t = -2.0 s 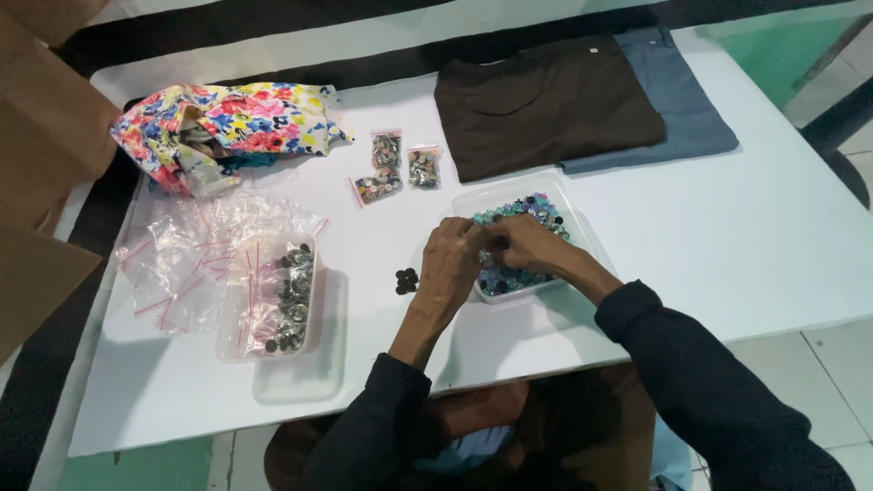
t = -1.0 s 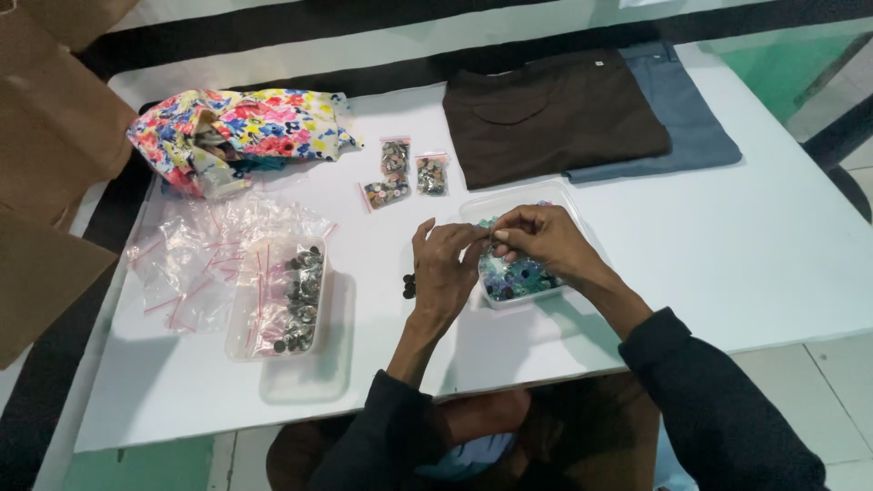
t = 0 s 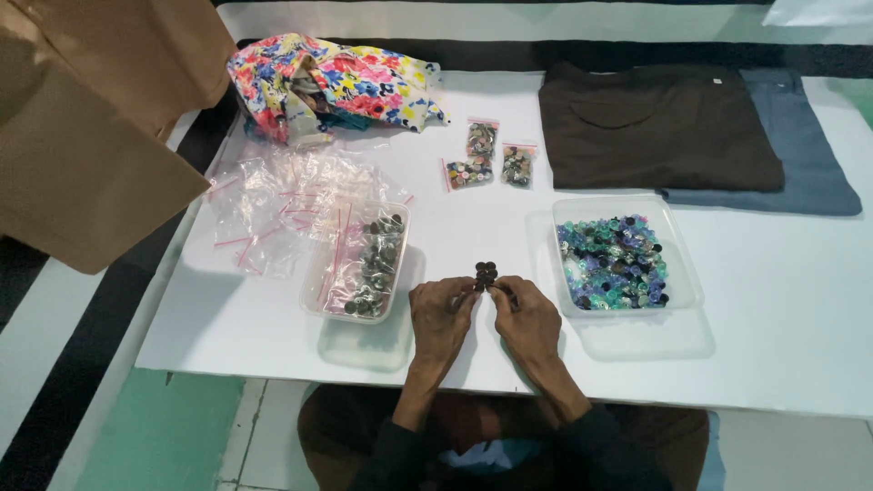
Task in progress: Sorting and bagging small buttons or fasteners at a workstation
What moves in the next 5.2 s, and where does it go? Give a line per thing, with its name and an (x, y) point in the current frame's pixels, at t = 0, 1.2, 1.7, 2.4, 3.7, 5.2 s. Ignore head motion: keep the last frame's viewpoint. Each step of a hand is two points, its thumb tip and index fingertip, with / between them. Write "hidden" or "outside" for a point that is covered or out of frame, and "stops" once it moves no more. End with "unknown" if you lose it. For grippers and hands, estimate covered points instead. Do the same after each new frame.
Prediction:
left hand: (477, 294)/(476, 284) (481, 295)/(471, 277) (484, 295)/(475, 274) (483, 295)/(474, 276) (469, 309)/(458, 280) (346, 190)/(348, 181)
right hand: (493, 290)/(497, 284) (493, 296)/(500, 279) (490, 297)/(499, 279) (493, 295)/(502, 280) (490, 293)/(497, 272) (408, 174)/(405, 169)

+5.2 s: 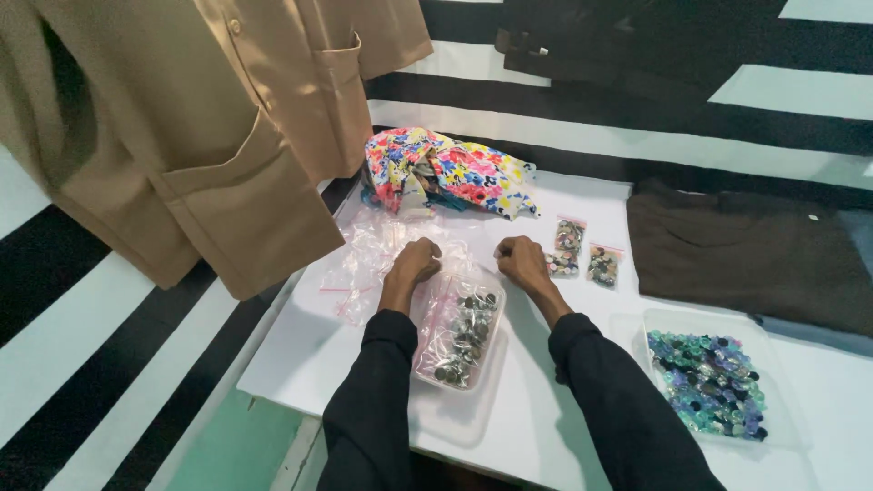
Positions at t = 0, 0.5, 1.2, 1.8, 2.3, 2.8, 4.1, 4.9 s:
small clear zip bag: (468, 251) (520, 265) (582, 277) (588, 299) (584, 294) (586, 307) (580, 309) (589, 331)
left hand: (436, 263)/(438, 255) (516, 254)/(517, 249) (562, 278)/(541, 260) (585, 291)/(584, 295) (568, 311)/(557, 285) (588, 310)/(582, 301) (566, 313)/(570, 306) (574, 341)/(582, 331)
right hand: (499, 260)/(495, 255) (527, 255)/(523, 247) (605, 281)/(607, 277) (600, 301)/(592, 297) (604, 299)/(602, 284) (599, 299)/(596, 278) (597, 314)/(597, 300) (607, 343)/(596, 335)

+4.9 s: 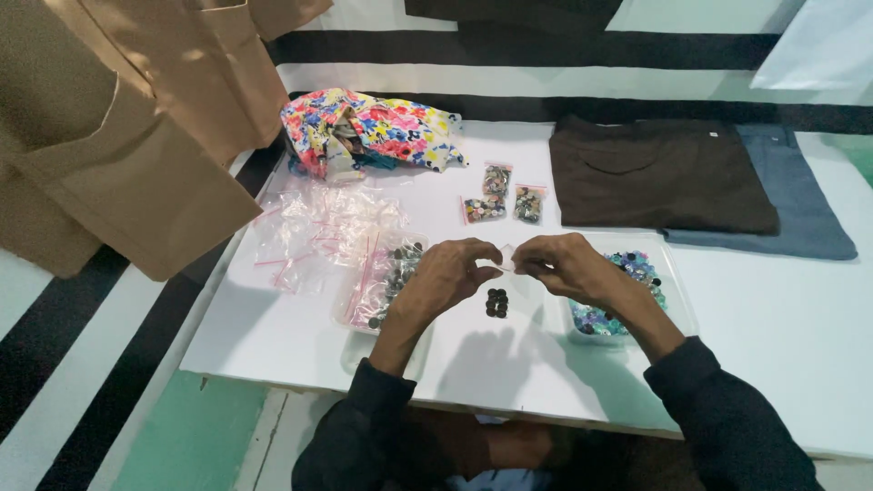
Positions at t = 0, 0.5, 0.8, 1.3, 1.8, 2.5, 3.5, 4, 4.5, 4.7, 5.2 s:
small clear zip bag: (506, 261) (483, 274) (463, 279) (462, 281) (464, 278) (468, 284) (457, 283) (472, 286) (481, 286) (473, 286) (462, 287)
left hand: (494, 272)/(501, 261) (470, 261)/(468, 262) (452, 271)/(452, 271) (450, 274)/(451, 274) (453, 278)/(451, 274) (444, 279)/(445, 273) (442, 280)/(440, 274) (457, 283)/(457, 275) (468, 282)/(470, 274) (463, 279)/(466, 274) (451, 281)/(456, 275)
right hand: (523, 269)/(512, 263) (504, 269)/(496, 234) (514, 295)/(498, 280) (516, 296)/(492, 289) (515, 300)/(505, 289) (494, 296)/(487, 285) (475, 298)/(464, 295) (472, 271)/(470, 258) (488, 271)/(481, 263) (494, 266)/(487, 259) (508, 313)/(495, 302)

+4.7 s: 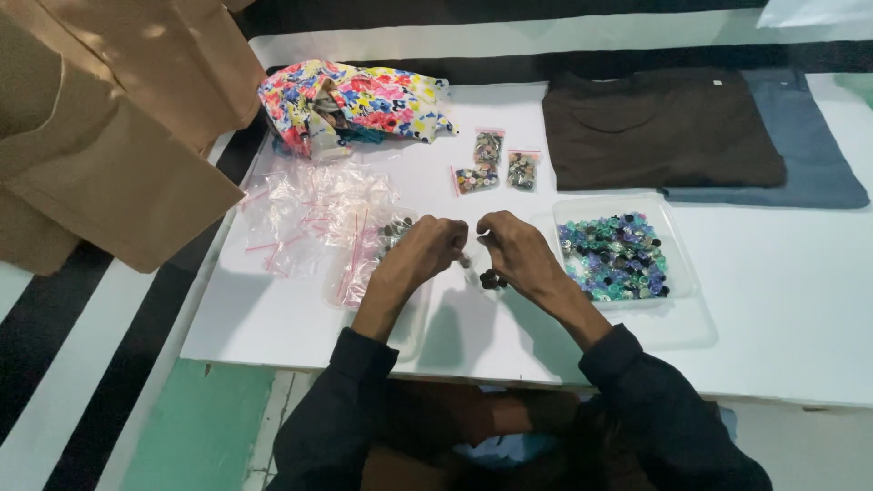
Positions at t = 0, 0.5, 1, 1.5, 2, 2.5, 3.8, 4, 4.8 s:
bunch of black buttons: (492, 280) (492, 280) (492, 280) (492, 280) (492, 280) (492, 280) (479, 291) (482, 262) (474, 274)
left hand: (457, 255)/(460, 250) (446, 258)/(450, 251) (446, 260)/(448, 252) (454, 260)/(454, 252) (451, 258)/(449, 252) (448, 260)/(448, 255) (439, 257)/(437, 251) (443, 254)/(443, 251) (463, 251)/(458, 248)
right hand: (488, 240)/(480, 232) (506, 286)/(493, 276) (512, 279)/(504, 272) (475, 249)/(470, 234) (487, 245)/(482, 234) (499, 286)/(494, 278) (480, 294)/(471, 287) (483, 263)/(479, 253) (480, 260)/(481, 215)

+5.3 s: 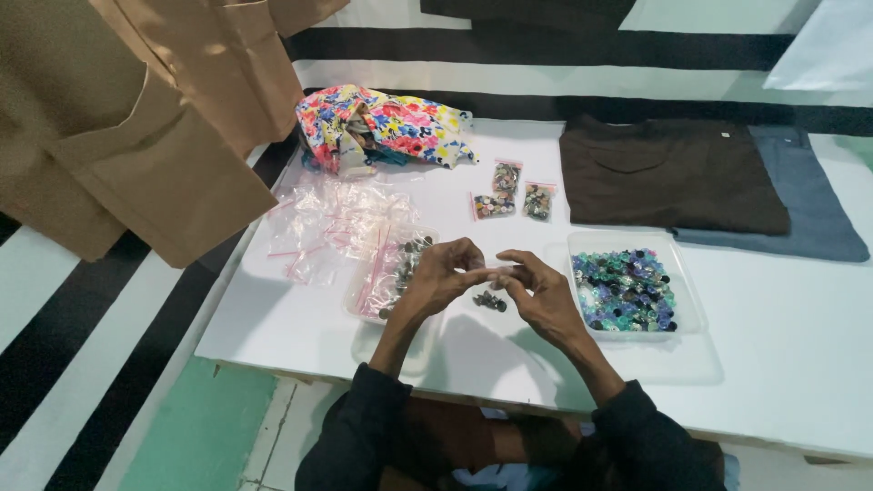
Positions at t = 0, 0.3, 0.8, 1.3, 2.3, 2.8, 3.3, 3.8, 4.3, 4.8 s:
small clear zip bag: (491, 289) (496, 292) (499, 296) (455, 256) (394, 276) (396, 279) (396, 279) hidden hidden hidden
bunch of black buttons: (490, 300) (496, 299) (499, 304) (468, 264) (406, 276) hidden hidden hidden hidden hidden
left hand: (494, 276)/(483, 267) (497, 290)/(492, 274) (497, 286)/(499, 284) (428, 230)/(425, 229) (372, 274)/(366, 250) (375, 275)/(370, 258) (376, 271)/(366, 252) (553, 281)/(558, 270) (598, 296)/(616, 287) (590, 274)/(595, 279)
right hand: (503, 280)/(494, 255) (502, 285)/(495, 277) (510, 286)/(503, 277) (477, 262)/(469, 255) (412, 287)/(406, 273) (408, 302)/(403, 282) (412, 306)/(407, 279) (610, 264)/(600, 260) (654, 321)/(647, 312) (656, 289)/(640, 284)

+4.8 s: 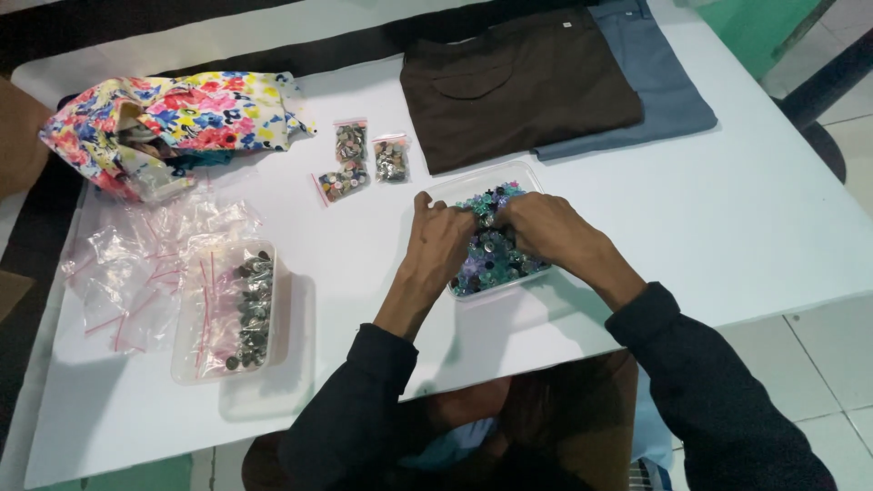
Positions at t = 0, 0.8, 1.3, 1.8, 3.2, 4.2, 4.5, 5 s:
left hand: (454, 232)/(461, 235) (455, 239)/(468, 218) (473, 232)/(477, 204) (479, 228)/(480, 213) (454, 209)/(459, 198) (459, 217)/(462, 208) stops
right hand: (519, 229)/(505, 227) (489, 241)/(492, 222) (490, 217)/(481, 214) (487, 218)/(470, 220) (474, 228)/(469, 228) (498, 205)/(483, 210) (482, 211)/(470, 206) (485, 211)/(482, 205)

